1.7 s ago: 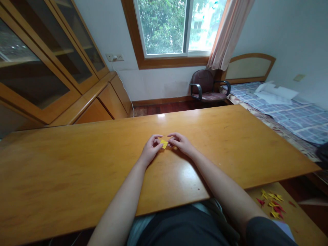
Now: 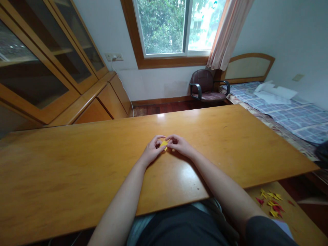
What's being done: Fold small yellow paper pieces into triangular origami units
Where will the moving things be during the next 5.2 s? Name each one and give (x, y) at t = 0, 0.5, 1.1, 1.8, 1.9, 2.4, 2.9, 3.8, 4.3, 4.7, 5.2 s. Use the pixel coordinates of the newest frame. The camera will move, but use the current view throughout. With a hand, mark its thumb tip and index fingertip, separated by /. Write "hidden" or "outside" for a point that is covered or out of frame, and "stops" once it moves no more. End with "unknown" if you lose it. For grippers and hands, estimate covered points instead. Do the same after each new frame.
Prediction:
right hand: (166, 146)/(165, 141) (167, 144)/(168, 140) (169, 141)/(171, 138) (166, 144)/(167, 144) stops

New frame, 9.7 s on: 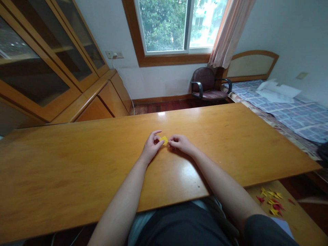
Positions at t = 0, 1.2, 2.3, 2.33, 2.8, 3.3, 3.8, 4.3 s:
small yellow folded paper: (165, 139) (166, 145) (167, 146) (167, 146) (166, 143) (166, 142) stops
left hand: (164, 141)/(162, 132) (166, 143)/(165, 146) stops

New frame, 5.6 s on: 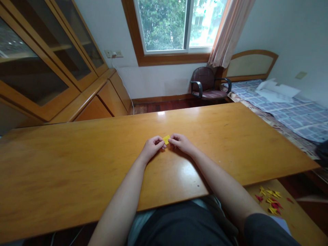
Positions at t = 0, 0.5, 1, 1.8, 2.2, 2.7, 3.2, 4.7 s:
left hand: (165, 142)/(164, 144) (165, 141)/(165, 143) (164, 140)/(164, 143) (165, 142)/(165, 144) (165, 141)/(165, 143) (165, 141)/(164, 143) (165, 140)/(164, 143) (163, 138)/(161, 135)
right hand: (168, 140)/(171, 144) (167, 141)/(170, 145) (168, 143)/(168, 147) (169, 142)/(168, 141) (168, 142)/(168, 141) (168, 142)/(168, 138) (167, 145)/(167, 136) (169, 141)/(168, 142)

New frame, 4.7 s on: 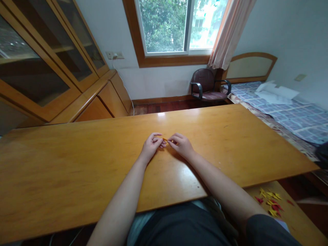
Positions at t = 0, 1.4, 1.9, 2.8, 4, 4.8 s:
left hand: (163, 139)/(161, 136) (164, 142)/(162, 133) (164, 142)/(162, 132) (164, 143)/(164, 134) (165, 142)/(164, 135) (166, 144)/(166, 143)

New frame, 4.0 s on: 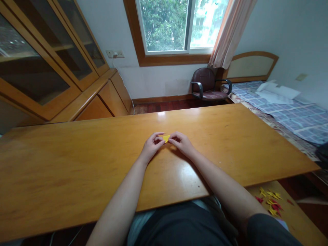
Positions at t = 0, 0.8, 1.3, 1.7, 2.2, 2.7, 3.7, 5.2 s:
left hand: (165, 141)/(164, 134) (167, 143)/(166, 143) (167, 143)/(166, 141) (167, 143)/(165, 142) (166, 142)/(165, 142) (166, 142)/(165, 141) (166, 142)/(165, 142) (166, 143)/(164, 140)

